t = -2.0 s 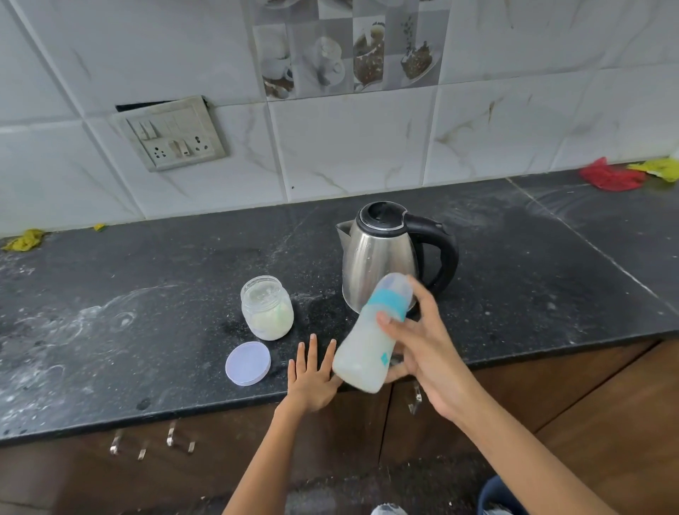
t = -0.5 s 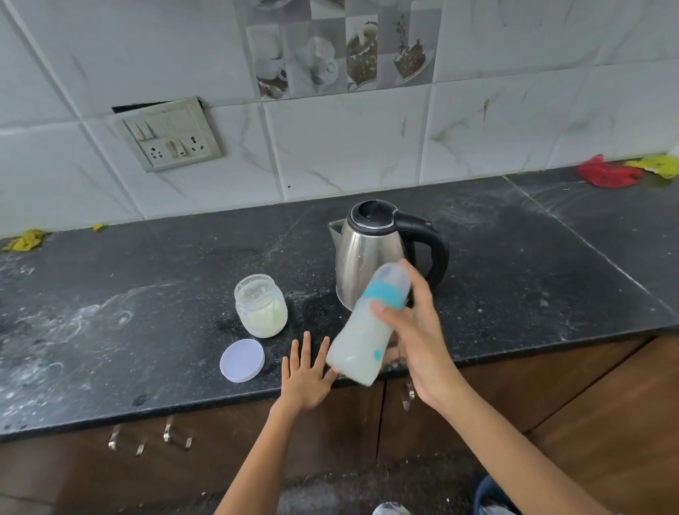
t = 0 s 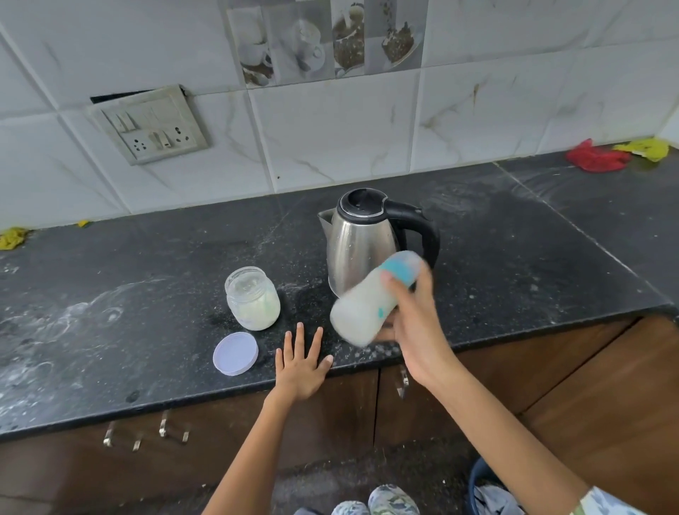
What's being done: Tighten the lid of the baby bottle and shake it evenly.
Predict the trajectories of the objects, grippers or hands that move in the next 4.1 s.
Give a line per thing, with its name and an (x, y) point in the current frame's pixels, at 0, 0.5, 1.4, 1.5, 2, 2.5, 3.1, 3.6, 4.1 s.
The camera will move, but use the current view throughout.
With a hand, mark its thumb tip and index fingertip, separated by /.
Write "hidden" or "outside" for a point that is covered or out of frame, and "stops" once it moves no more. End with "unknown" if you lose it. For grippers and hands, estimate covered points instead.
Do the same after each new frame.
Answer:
baby bottle with blue collar: (375, 299) (357, 325) (371, 298) (386, 285) (343, 328) (375, 294) (396, 290) (360, 317) (385, 291)
right hand: (370, 288)/(391, 256) (358, 313)/(358, 287) (375, 294)/(409, 254) (377, 292)/(414, 253) (359, 300)/(378, 262) (386, 273)/(387, 259) (400, 276)/(410, 264) (356, 306)/(374, 284) (363, 305)/(424, 254)

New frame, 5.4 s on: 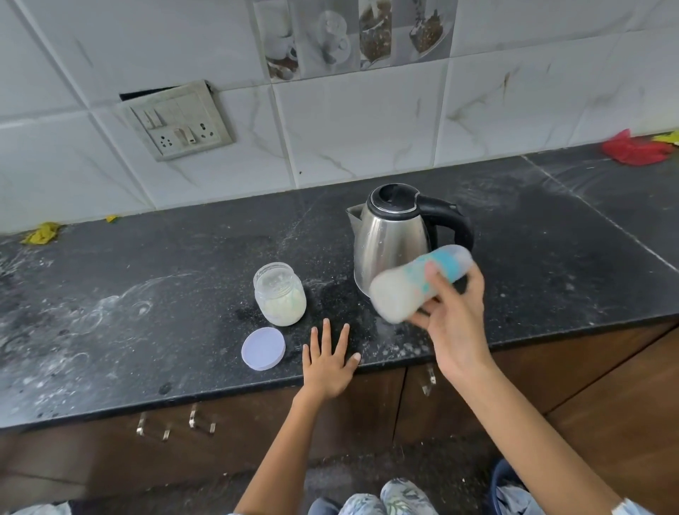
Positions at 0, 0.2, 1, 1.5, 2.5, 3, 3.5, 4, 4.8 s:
baby bottle with blue collar: (419, 282) (377, 332) (407, 283) (397, 301) (390, 318) (420, 272) (385, 320) (424, 273) (374, 332)
right hand: (418, 277)/(442, 251) (389, 306)/(409, 264) (424, 264)/(398, 281) (400, 304)/(402, 272) (383, 329)/(422, 263) (406, 293)/(450, 241) (382, 326)/(411, 260) (407, 287)/(444, 244) (385, 314)/(409, 262)

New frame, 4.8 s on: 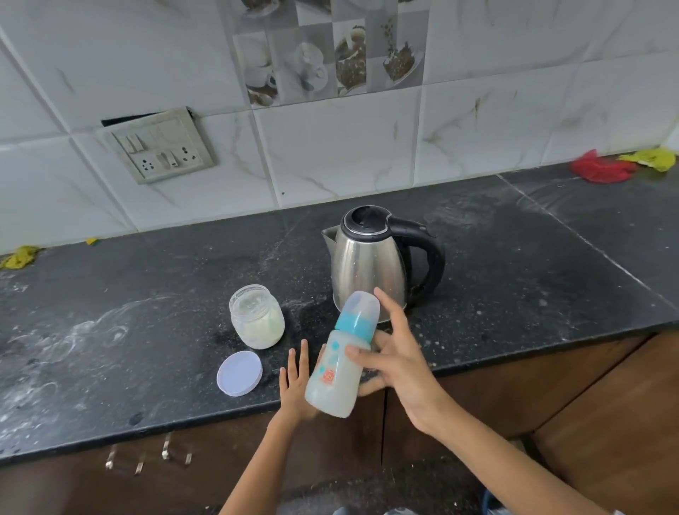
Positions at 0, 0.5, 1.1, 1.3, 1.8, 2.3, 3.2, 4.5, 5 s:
baby bottle with blue collar: (344, 355) (391, 293) (376, 345) (372, 344) (371, 314) (350, 343) (389, 294) (396, 305) (383, 308)
right hand: (352, 337)/(379, 284) (392, 288)/(415, 263) (378, 323)/(367, 317) (372, 347)/(381, 303) (361, 332)/(403, 267) (345, 355)/(378, 288) (368, 311)/(410, 267) (394, 306)/(429, 274) (368, 324)/(400, 284)

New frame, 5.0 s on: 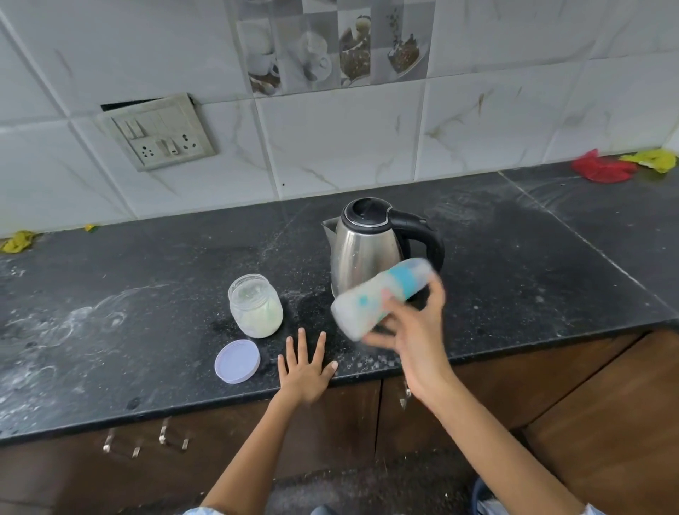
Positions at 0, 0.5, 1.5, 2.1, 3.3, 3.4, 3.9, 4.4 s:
baby bottle with blue collar: (382, 298) (348, 338) (381, 294) (378, 294) (355, 319) (385, 285) (352, 332) (402, 277)
right hand: (366, 314)/(398, 276) (354, 330)/(349, 311) (360, 313)/(408, 264) (365, 306)/(408, 254) (347, 325)/(383, 263) (372, 293)/(411, 250) (348, 328)/(379, 275) (393, 277)/(430, 252)

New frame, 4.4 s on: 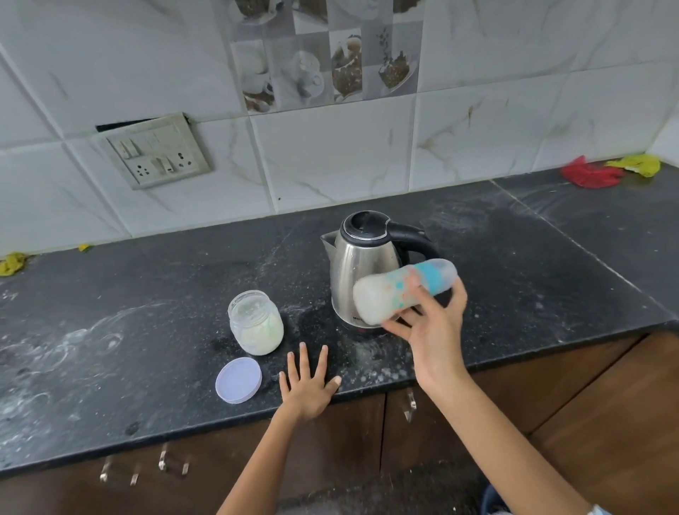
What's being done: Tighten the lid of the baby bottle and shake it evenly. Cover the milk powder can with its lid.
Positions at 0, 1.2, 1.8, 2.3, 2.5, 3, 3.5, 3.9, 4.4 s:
baby bottle with blue collar: (404, 290) (349, 336) stops
round lavender lid: (239, 380) (238, 377) (270, 366) (259, 305) (252, 308) stops
left hand: (337, 375)/(323, 345) (279, 391)/(250, 369) (280, 378)/(250, 345) (267, 328)/(229, 307) (257, 323)/(237, 301) (262, 323)/(237, 303) (261, 322)/(236, 303) (258, 324)/(237, 302) (264, 325)/(238, 309)
right hand: (395, 290)/(431, 264) (316, 391)/(324, 371) (276, 341)/(262, 349) (233, 324)/(248, 280) (237, 329)/(237, 289) (223, 322)/(262, 298) (238, 307)/(260, 294) (243, 328)/(249, 296) (255, 319)/(265, 286)

